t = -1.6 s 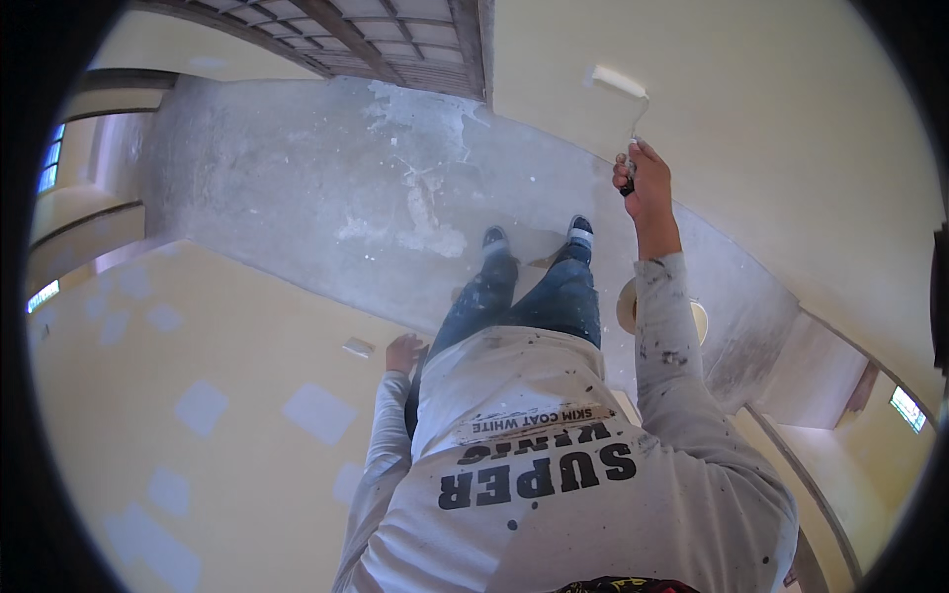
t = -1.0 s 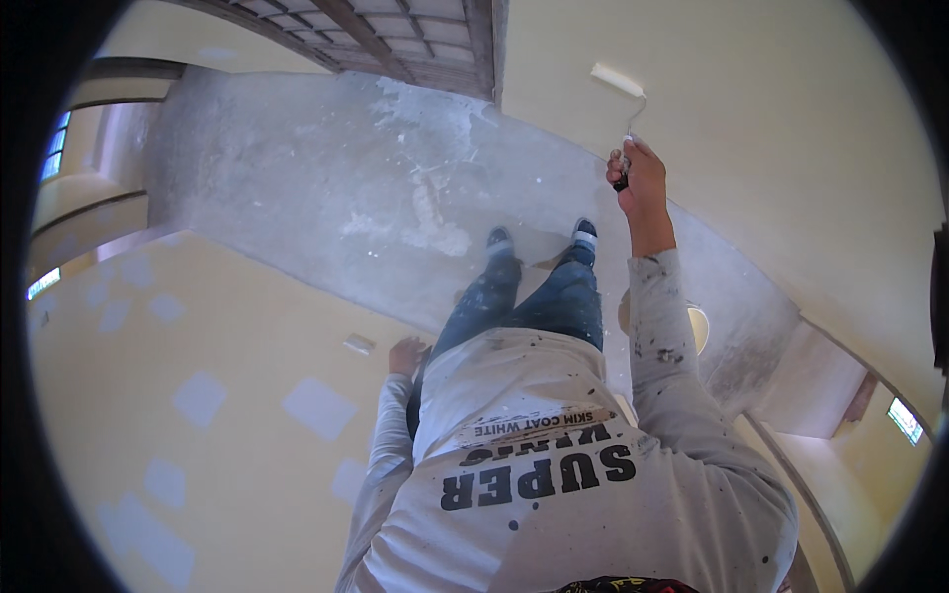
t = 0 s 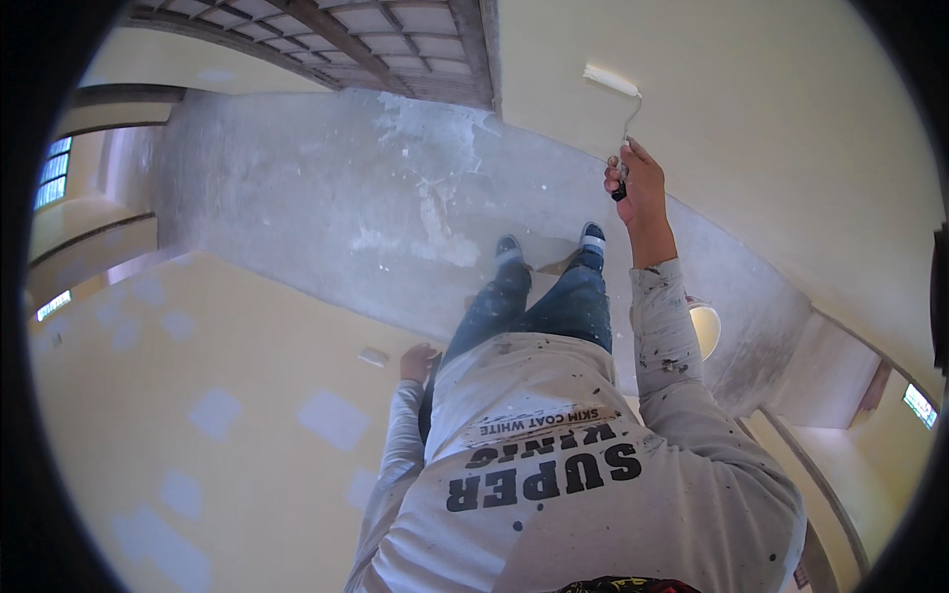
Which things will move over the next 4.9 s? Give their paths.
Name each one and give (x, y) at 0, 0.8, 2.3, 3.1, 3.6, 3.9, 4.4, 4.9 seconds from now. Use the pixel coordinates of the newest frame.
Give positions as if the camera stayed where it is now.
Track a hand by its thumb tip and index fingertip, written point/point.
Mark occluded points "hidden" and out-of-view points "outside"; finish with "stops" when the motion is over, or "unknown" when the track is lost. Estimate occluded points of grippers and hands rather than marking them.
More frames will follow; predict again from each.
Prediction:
small paint roller: (633, 111) (642, 119) (653, 141) (682, 137) (691, 146) (700, 151) (689, 158) (702, 152)
left hand: (434, 354)/(433, 346) (421, 339)/(427, 332) (419, 327)/(423, 324) (460, 334)/(455, 333) (466, 334)/(462, 336) (475, 330)/(471, 332) (478, 327)/(475, 328) (483, 326)/(484, 330)
right hand: (623, 148)/(618, 144) (629, 156)/(623, 148) (644, 159)/(639, 155) (670, 169)/(664, 162) (681, 174)/(674, 168) (691, 178)/(686, 169) (680, 173)/(675, 173) (695, 179)/(688, 171)

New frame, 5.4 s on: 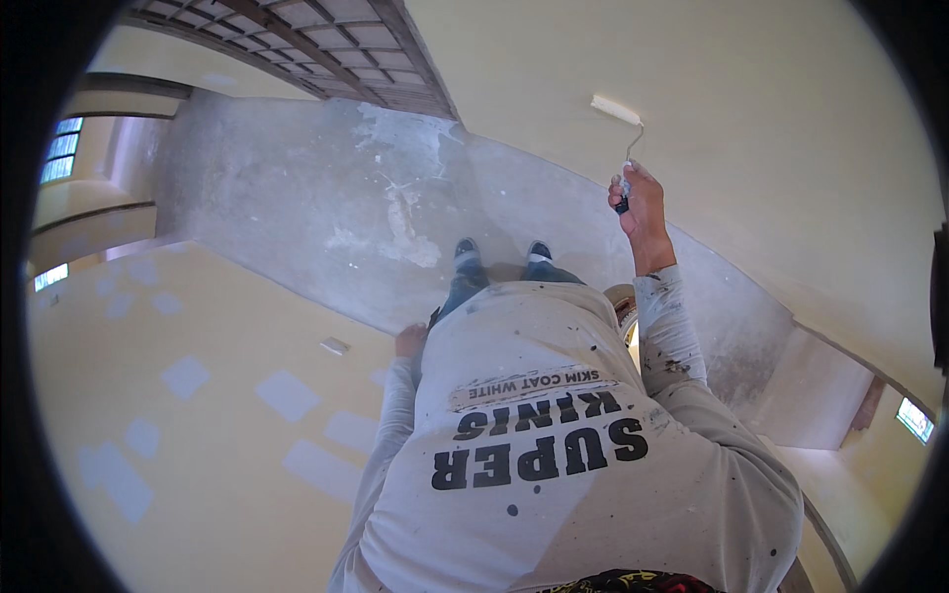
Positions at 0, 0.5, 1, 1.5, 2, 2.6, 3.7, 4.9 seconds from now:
small paint roller: (636, 138) (627, 138) (619, 136) (614, 131) (576, 128) (551, 56) (818, 341) (670, 422)
left hand: (427, 331)/(426, 330) (422, 323)/(425, 324) (418, 328)/(419, 327) (419, 325)/(419, 317) (419, 318)/(417, 321) (413, 302)/(410, 304) (499, 203)/(496, 201) (606, 146)/(619, 143)
right hand: (627, 168)/(623, 166) (617, 166)/(615, 163) (611, 163)/(608, 160) (602, 155)/(600, 152) (563, 144)/(558, 148) (540, 171)/(542, 131) (773, 336)/(779, 321) (617, 396)/(627, 392)

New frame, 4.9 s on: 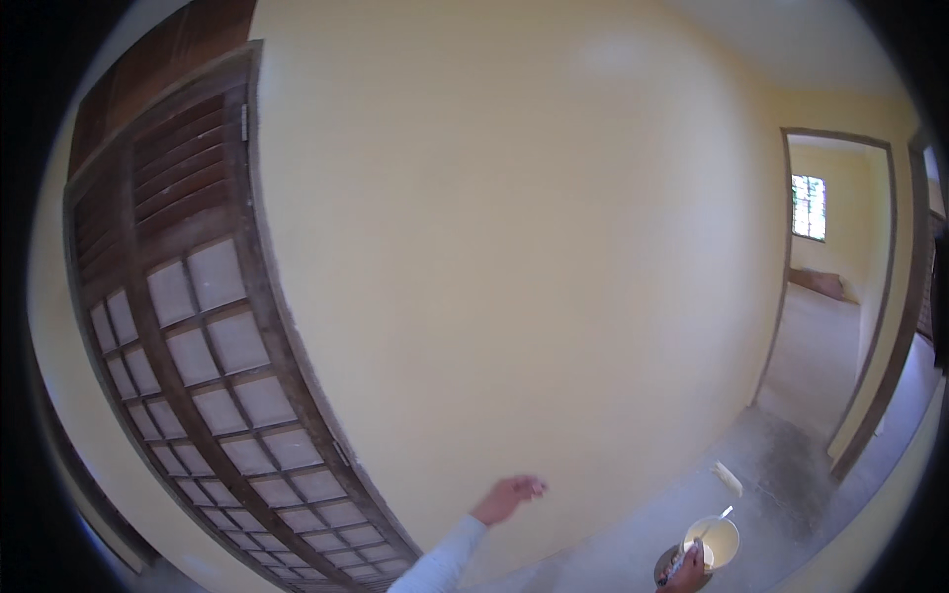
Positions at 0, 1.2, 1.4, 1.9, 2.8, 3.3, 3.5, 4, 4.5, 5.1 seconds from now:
small paint roller: (727, 511) (736, 574) (741, 566) (719, 556) (704, 556) (708, 557) (705, 553) (702, 556) (705, 555) (737, 533)
left hand: (539, 487)/(543, 484) outside (561, 587)/(556, 589) (632, 560)/(622, 558) (624, 575)/(615, 561) (629, 575)/(617, 562) (629, 575)/(617, 560) (630, 572)/(619, 558) (636, 568)/(623, 555) (632, 550)/(620, 550)
right hand: (692, 550)/(695, 544) (720, 587)/(720, 589) (721, 583)/(722, 585) (712, 564)/(714, 567) (704, 563)/(702, 567) (710, 562)/(708, 567) (711, 561)/(707, 567) (707, 564)/(705, 569) (708, 562)/(705, 569) (733, 546)/(733, 548)

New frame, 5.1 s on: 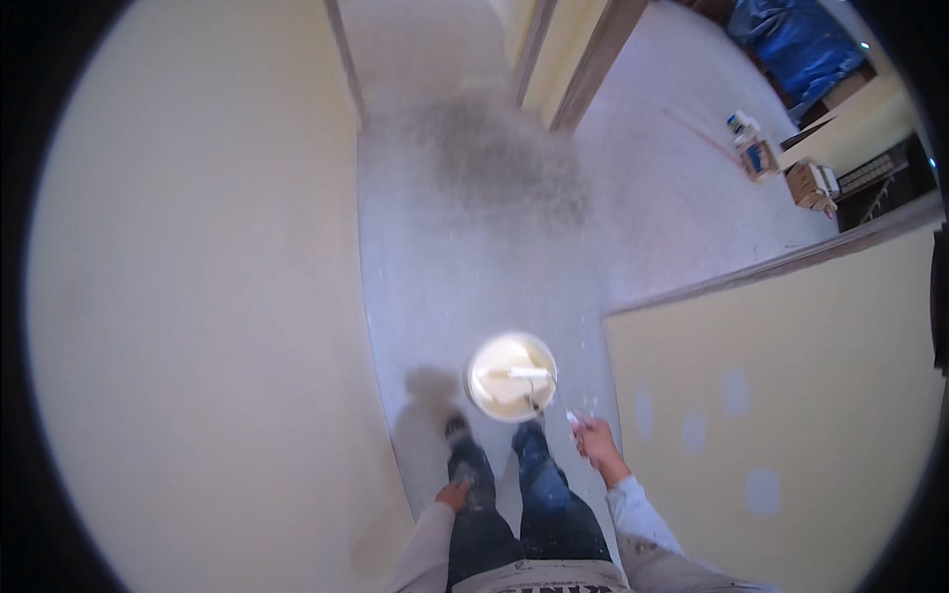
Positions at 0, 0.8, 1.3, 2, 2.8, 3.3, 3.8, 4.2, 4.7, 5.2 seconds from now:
small paint roller: (555, 393) (595, 376) (610, 412) (649, 549) (683, 527) (683, 529) (676, 530) (679, 534) (682, 541) (683, 542)
left hand: (465, 487)/(453, 486) (398, 445)/(396, 441) (346, 436)/(352, 423) (363, 315)/(365, 315) (366, 442)/(368, 433) (381, 444)/(385, 436) (383, 465)/(382, 459) (389, 467)/(384, 463) stops
right hand: (573, 426)/(570, 416) (570, 447)/(574, 423) (561, 498)/(570, 460) (593, 560)/(597, 547) (638, 537)/(643, 528) (640, 541)/(643, 531) (634, 540)/(639, 531) (637, 545)/(642, 536) stops

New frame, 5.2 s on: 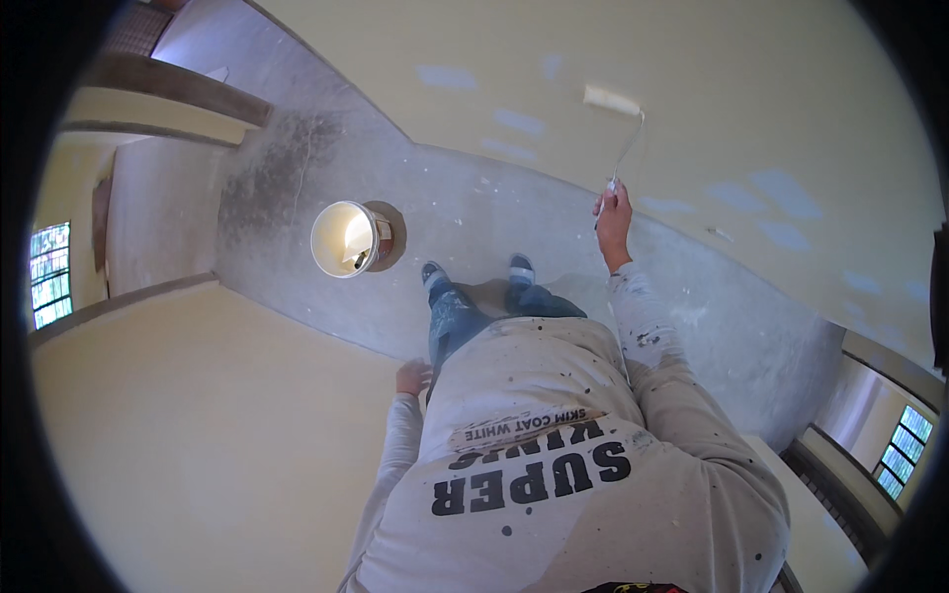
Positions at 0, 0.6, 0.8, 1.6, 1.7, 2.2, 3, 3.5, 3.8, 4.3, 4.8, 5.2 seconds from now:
small paint roller: (635, 135) (632, 132) (636, 110) (619, 125) (620, 111) (621, 100) (617, 121) (627, 103) (619, 116) (629, 107) (633, 109) (633, 134)
left hand: (420, 360)/(423, 358) (425, 357)/(427, 355) (426, 362)/(428, 359) (429, 369)/(434, 369) (428, 371)/(434, 370) (429, 378)/(433, 376) (423, 379)/(427, 377) (420, 374)/(425, 372) (420, 371)/(424, 370) (416, 367)/(421, 366) (418, 363)/(420, 360) (416, 357)/(418, 355)
right hand: (608, 188)/(605, 178) (608, 186)/(604, 177) (605, 169)/(603, 157) (593, 179)/(587, 174) (593, 171)/(587, 164) (588, 165)/(583, 154) (585, 176)/(581, 168) (594, 161)/(589, 150) (590, 173)/(586, 163) (596, 169)/(592, 156) (600, 168)/(597, 156) (603, 188)/(600, 177)

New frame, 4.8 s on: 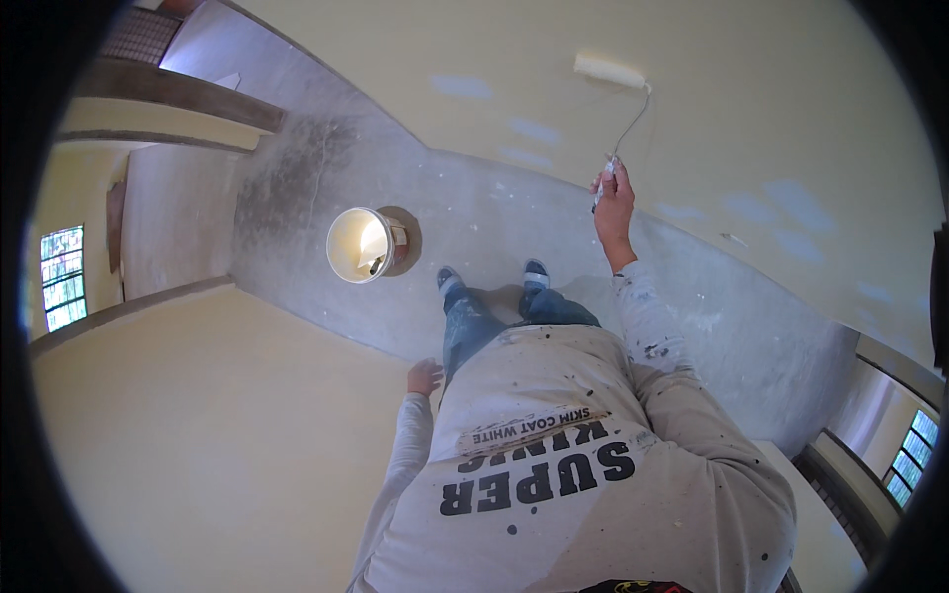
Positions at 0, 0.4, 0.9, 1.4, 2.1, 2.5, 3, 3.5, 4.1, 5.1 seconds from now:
small paint roller: (639, 114) (640, 138) (653, 123) (649, 141) (646, 133) (644, 116) (636, 142) (638, 118) (626, 121) (575, 98)
left hand: (432, 362)/(435, 359) (431, 357)/(433, 354) (433, 353)/(436, 351) (438, 355)/(439, 353) (439, 358)/(442, 357) (441, 362)/(444, 360) (443, 366)/(446, 365) (444, 359)/(448, 359) (445, 370)/(449, 369) (441, 381)/(446, 377)
right hand: (608, 172)/(605, 161) (612, 192)/(609, 180) (619, 180)/(617, 166) (620, 193)/(618, 181) (615, 186)/(615, 174) (613, 174)/(611, 163) (613, 193)/(609, 184) (607, 174)/(604, 162) (600, 182)/(597, 173) (548, 181)/(542, 169)

